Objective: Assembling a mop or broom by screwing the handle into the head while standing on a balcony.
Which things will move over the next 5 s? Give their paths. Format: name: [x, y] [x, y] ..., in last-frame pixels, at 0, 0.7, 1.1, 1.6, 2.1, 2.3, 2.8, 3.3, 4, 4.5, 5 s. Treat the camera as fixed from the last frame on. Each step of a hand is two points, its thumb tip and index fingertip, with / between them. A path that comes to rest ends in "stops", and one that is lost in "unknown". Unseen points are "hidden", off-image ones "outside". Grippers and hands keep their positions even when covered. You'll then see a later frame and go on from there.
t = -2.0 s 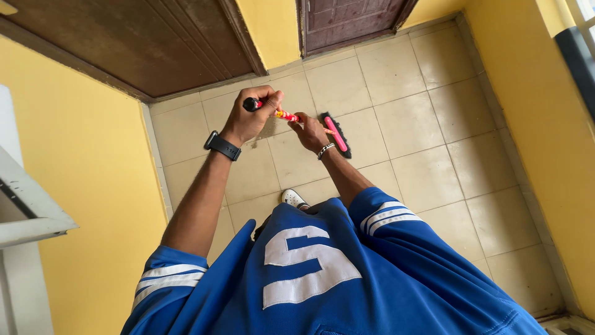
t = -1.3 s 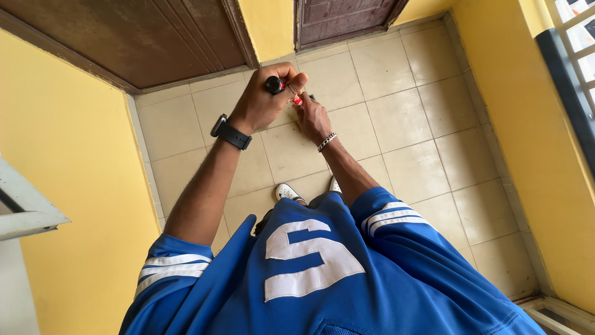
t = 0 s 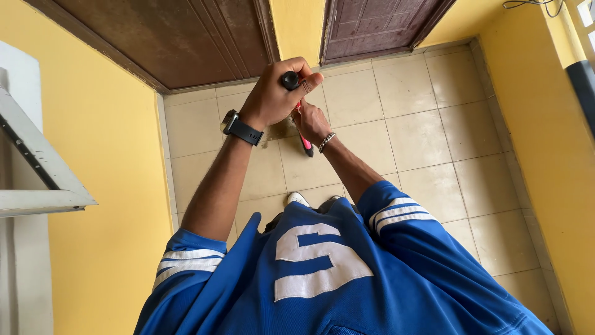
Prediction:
pink broom with patterned handle: [298, 106] [348, 127] [303, 120] [319, 115] [360, 130] [351, 133] [299, 115] [328, 114] [316, 125] [327, 131] [330, 133]
left hand: [322, 78]/[306, 86] [349, 115]/[341, 121] [307, 95]/[299, 101] [338, 98]/[326, 102] [369, 119]/[360, 129] [361, 113]/[350, 127] [319, 87]/[308, 104] [350, 96]/[338, 106] [324, 105]/[314, 116] [355, 97]/[361, 86] [372, 95]/[384, 81]
right hand: [293, 110]/[296, 101] [346, 129]/[348, 127] [300, 124]/[304, 121] [315, 120]/[316, 111] [355, 130]/[360, 126] [347, 136]/[350, 134] [294, 121]/[296, 121] [323, 117]/[325, 115] [314, 128]/[315, 127] [325, 119]/[326, 116] [333, 115]/[328, 115]

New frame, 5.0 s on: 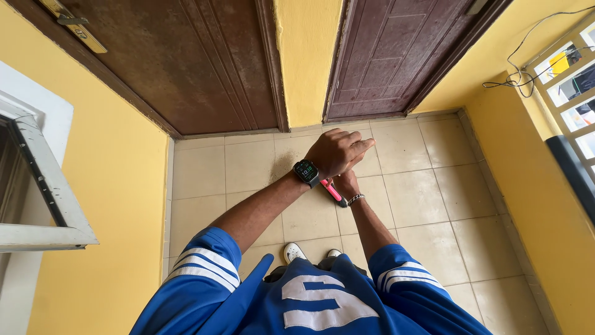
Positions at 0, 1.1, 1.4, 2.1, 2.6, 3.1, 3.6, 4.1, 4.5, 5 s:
pink broom with patterned handle: [326, 184] [338, 171] [345, 172] [351, 178] [353, 180] [333, 176] [341, 169] [350, 171] [308, 172] [278, 168]
left hand: [363, 153]/[372, 142] [349, 145]/[365, 134] [353, 152]/[368, 139] [363, 158]/[372, 149] [363, 164]/[373, 153] [339, 159]/[350, 152] [343, 170]/[350, 150] [354, 164]/[355, 159] [306, 151]/[305, 151] [277, 145]/[280, 145]
right hand: [331, 167]/[326, 167] [327, 171]/[331, 171] [333, 172]/[331, 170] [333, 182]/[335, 177] [334, 183]/[334, 177] [321, 179]/[324, 176] [340, 171]/[339, 167] [342, 171]/[347, 167] [309, 175]/[313, 168] [280, 172]/[283, 165]

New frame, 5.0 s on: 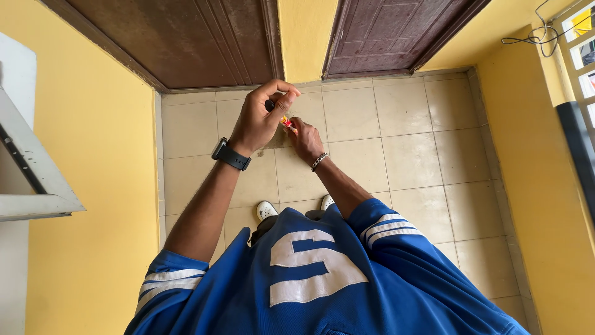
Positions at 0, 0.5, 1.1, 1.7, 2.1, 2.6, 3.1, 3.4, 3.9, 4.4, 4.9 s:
pink broom with patterned handle: [288, 124] [352, 128] [340, 129] [337, 131] [344, 127] [396, 121] [393, 121] [372, 117] [314, 114] [294, 116] [280, 116]
left hand: [294, 95]/[296, 96] [362, 111]/[361, 114] [341, 109]/[342, 116] [333, 130]/[334, 132] [341, 126]/[347, 130] [391, 129]/[396, 126] [391, 122]/[395, 120] [371, 122]/[375, 122] [308, 123]/[312, 122] [283, 131]/[287, 126] [292, 112]/[306, 103]
right hand: [287, 129]/[290, 122] [347, 131]/[352, 121] [332, 133]/[337, 131] [328, 136]/[330, 132] [336, 130]/[341, 127] [379, 128]/[389, 123] [383, 124]/[388, 120] [365, 121]/[368, 115] [308, 121]/[310, 110] [289, 130]/[287, 119] [286, 127]/[284, 124]

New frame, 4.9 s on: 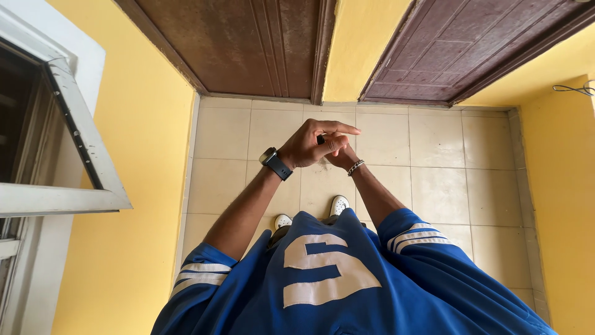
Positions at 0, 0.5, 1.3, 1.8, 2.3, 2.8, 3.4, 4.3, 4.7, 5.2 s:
pink broom with patterned handle: [322, 140] [333, 128] [324, 153] [307, 124] [328, 130] [298, 125] [268, 156] [338, 107] [291, 121] [334, 106]
left hand: [345, 142]/[356, 134] [358, 125]/[353, 128] [356, 108]/[351, 111] [332, 130]/[329, 132] [351, 127]/[346, 129] [320, 115]/[313, 114] [320, 147]/[316, 137] [348, 111]/[345, 107] [340, 116]/[338, 109] [345, 113]/[342, 109]
right hand: [320, 148]/[319, 145] [324, 131]/[323, 127] [305, 139]/[304, 122] [301, 133]/[300, 131] [306, 140]/[307, 132] [274, 131]/[273, 126] [269, 144]/[271, 140] [310, 125]/[314, 117] [302, 117]/[307, 112] [303, 123]/[304, 116]

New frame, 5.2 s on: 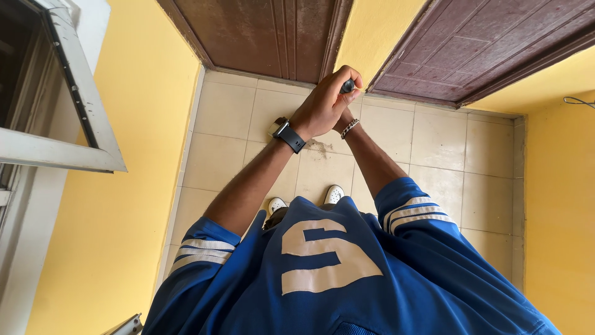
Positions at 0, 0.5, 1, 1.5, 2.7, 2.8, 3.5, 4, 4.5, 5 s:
pink broom with patterned handle: [347, 87] [366, 85] [358, 102] [367, 91] [384, 109] [383, 114] [403, 114] [393, 112] [385, 145] [400, 106]
left hand: [359, 92]/[356, 87] [379, 90]/[377, 85] [370, 107]/[371, 101] [382, 97]/[380, 92] [403, 120]/[405, 113] [401, 125]/[403, 115] [432, 119]/[419, 118] [421, 115]/[412, 114] [455, 109]/[448, 103] [430, 108]/[428, 105]
right hand: [312, 103]/[314, 96] [334, 108]/[338, 92] [333, 108]/[337, 99] [336, 109]/[344, 92] [362, 108]/[370, 106] [364, 112]/[370, 109] [371, 117]/[379, 113] [381, 118]/[384, 118] [379, 115]/[385, 105] [391, 111]/[395, 113]

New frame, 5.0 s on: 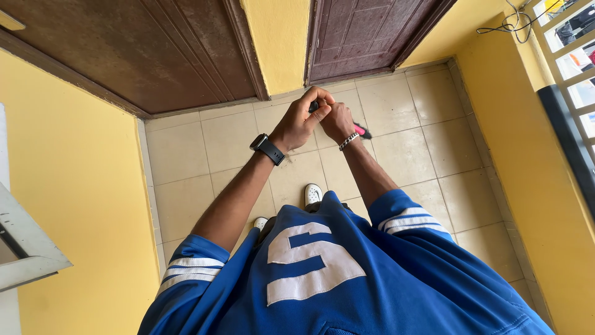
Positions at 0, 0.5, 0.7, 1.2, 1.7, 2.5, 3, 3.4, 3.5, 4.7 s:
pink broom with patterned handle: [316, 107] [280, 112] [259, 117] [291, 107] [332, 125] [367, 121] [370, 108] [354, 106] [349, 104] [289, 143]
left hand: [331, 107]/[331, 103] [273, 114]/[273, 108] [266, 114]/[265, 109] [304, 108]/[304, 98] [327, 128]/[330, 121] [374, 119]/[382, 116] [363, 125]/[369, 123] [349, 112]/[351, 108] [346, 107]/[347, 102] [309, 93]/[312, 83]
right hand: [317, 110]/[322, 109] [272, 118]/[274, 114] [264, 123]/[263, 115] [281, 119]/[287, 100] [327, 127]/[328, 127] [361, 125]/[360, 122] [361, 112]/[364, 104] [344, 112]/[347, 106] [339, 110]/[343, 105] [284, 116]/[281, 110]

